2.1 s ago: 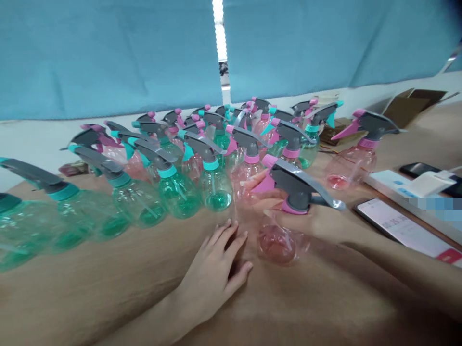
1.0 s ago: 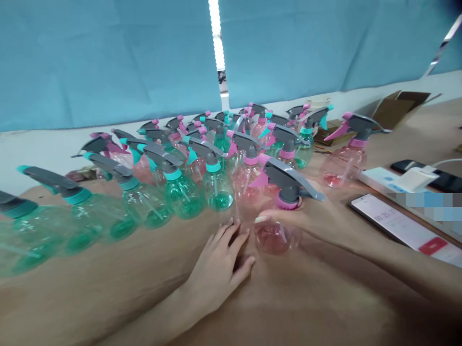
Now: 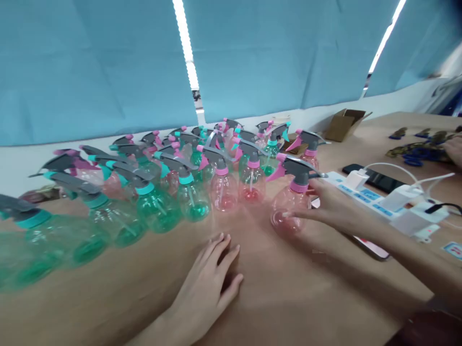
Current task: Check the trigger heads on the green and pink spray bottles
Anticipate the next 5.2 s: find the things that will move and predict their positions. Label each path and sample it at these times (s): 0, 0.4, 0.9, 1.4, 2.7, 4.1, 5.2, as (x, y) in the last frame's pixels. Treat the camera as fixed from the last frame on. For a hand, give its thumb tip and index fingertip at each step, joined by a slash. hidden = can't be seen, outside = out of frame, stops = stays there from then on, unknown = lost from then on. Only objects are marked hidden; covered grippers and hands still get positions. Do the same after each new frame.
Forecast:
pink spray bottle with grey trigger head: (294, 196) (288, 172) (280, 166) (281, 165) (282, 170) stops
pink spray bottle with grey trigger head: (309, 157) (309, 157) (309, 157) (309, 157) (336, 168) (231, 231) (236, 223)
left hand: (238, 275)/(240, 250) (262, 252)/(265, 232) (269, 239)/(272, 220) (269, 238)/(273, 220) (281, 233)/(286, 216) (241, 273)/(230, 219) (214, 268)/(212, 237)
right hand: (285, 211)/(298, 198) (282, 181)/(289, 169) (273, 173)/(283, 162) (280, 178)/(286, 158) (320, 179)/(333, 168) (201, 228)/(195, 211) (220, 218)/(222, 214)

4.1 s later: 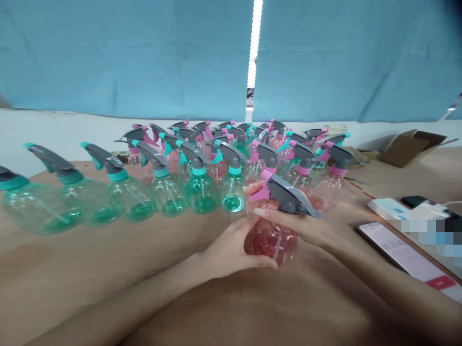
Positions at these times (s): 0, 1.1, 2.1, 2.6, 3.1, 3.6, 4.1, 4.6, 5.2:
pink spray bottle with grey trigger head: (276, 226) (283, 217) stops
left hand: (280, 269)/(274, 214) (245, 257)/(247, 228) (243, 256)/(246, 233) stops
right hand: (258, 213)/(249, 197) (270, 210)/(273, 206) (271, 208)/(269, 202) (268, 209)/(263, 205) (268, 208)/(264, 205) (265, 209)/(268, 210) (267, 207)/(258, 198) (266, 209)/(260, 200) (267, 210)/(266, 205)

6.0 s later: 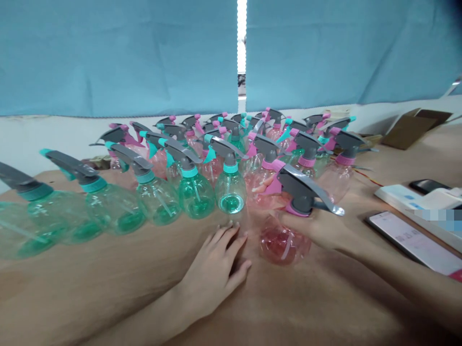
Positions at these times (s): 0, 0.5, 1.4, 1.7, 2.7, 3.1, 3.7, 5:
right hand: (279, 215)/(261, 202) (281, 210)/(280, 213) (275, 211)/(261, 202) (272, 212)/(272, 212) (273, 212)/(276, 209) (272, 213)/(276, 214) (273, 213)/(275, 213) (271, 210)/(269, 210)

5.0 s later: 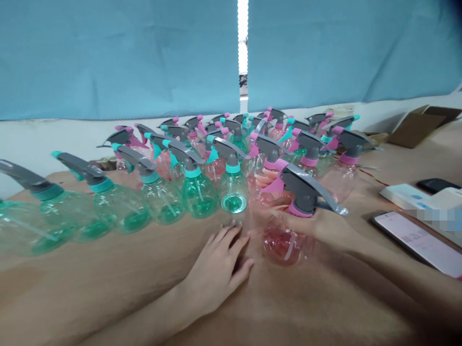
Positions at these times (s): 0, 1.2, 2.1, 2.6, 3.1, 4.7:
pink spray bottle with grey trigger head: (293, 222) (284, 212) (285, 211) (285, 212) (285, 214) (291, 231)
right hand: (274, 210)/(272, 210) (270, 204)/(261, 191) (271, 206)/(267, 198) (271, 207)/(270, 203) (269, 205)/(267, 202) (271, 221)/(266, 219)

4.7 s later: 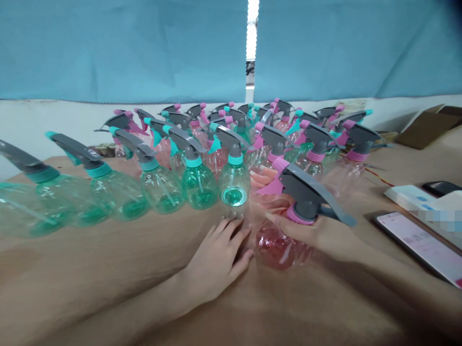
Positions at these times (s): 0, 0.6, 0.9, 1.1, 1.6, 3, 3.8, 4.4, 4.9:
right hand: (271, 215)/(266, 212) (272, 214)/(279, 220) (273, 212)/(278, 216) (272, 213)/(284, 216) (270, 214)/(280, 217) (278, 212)/(280, 224) (270, 214)/(268, 207) (271, 214)/(268, 209) (274, 216)/(271, 213)

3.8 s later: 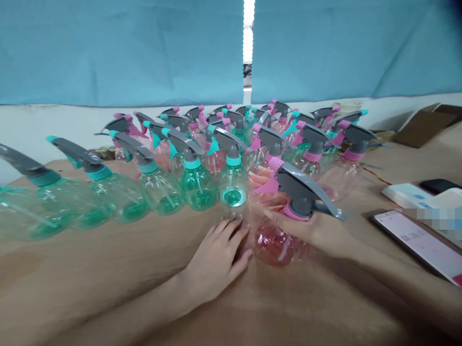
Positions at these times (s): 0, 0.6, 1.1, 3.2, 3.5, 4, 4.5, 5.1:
pink spray bottle with grey trigger head: (288, 223) (289, 223) (289, 222) (294, 220) (297, 215) outside (389, 153) (369, 159)
left hand: (250, 252)/(250, 227) (250, 252)/(251, 227) (250, 251)/(251, 227) (248, 248)/(250, 227) (250, 243)/(249, 223) (294, 249)/(294, 231) (323, 240)/(324, 222) (323, 241)/(328, 224)
right hand: (268, 214)/(265, 207) (268, 214)/(266, 209) (271, 215)/(268, 213) (271, 219)/(277, 195) (295, 201)/(295, 199) outside (411, 123)/(400, 133) (379, 133)/(373, 139)

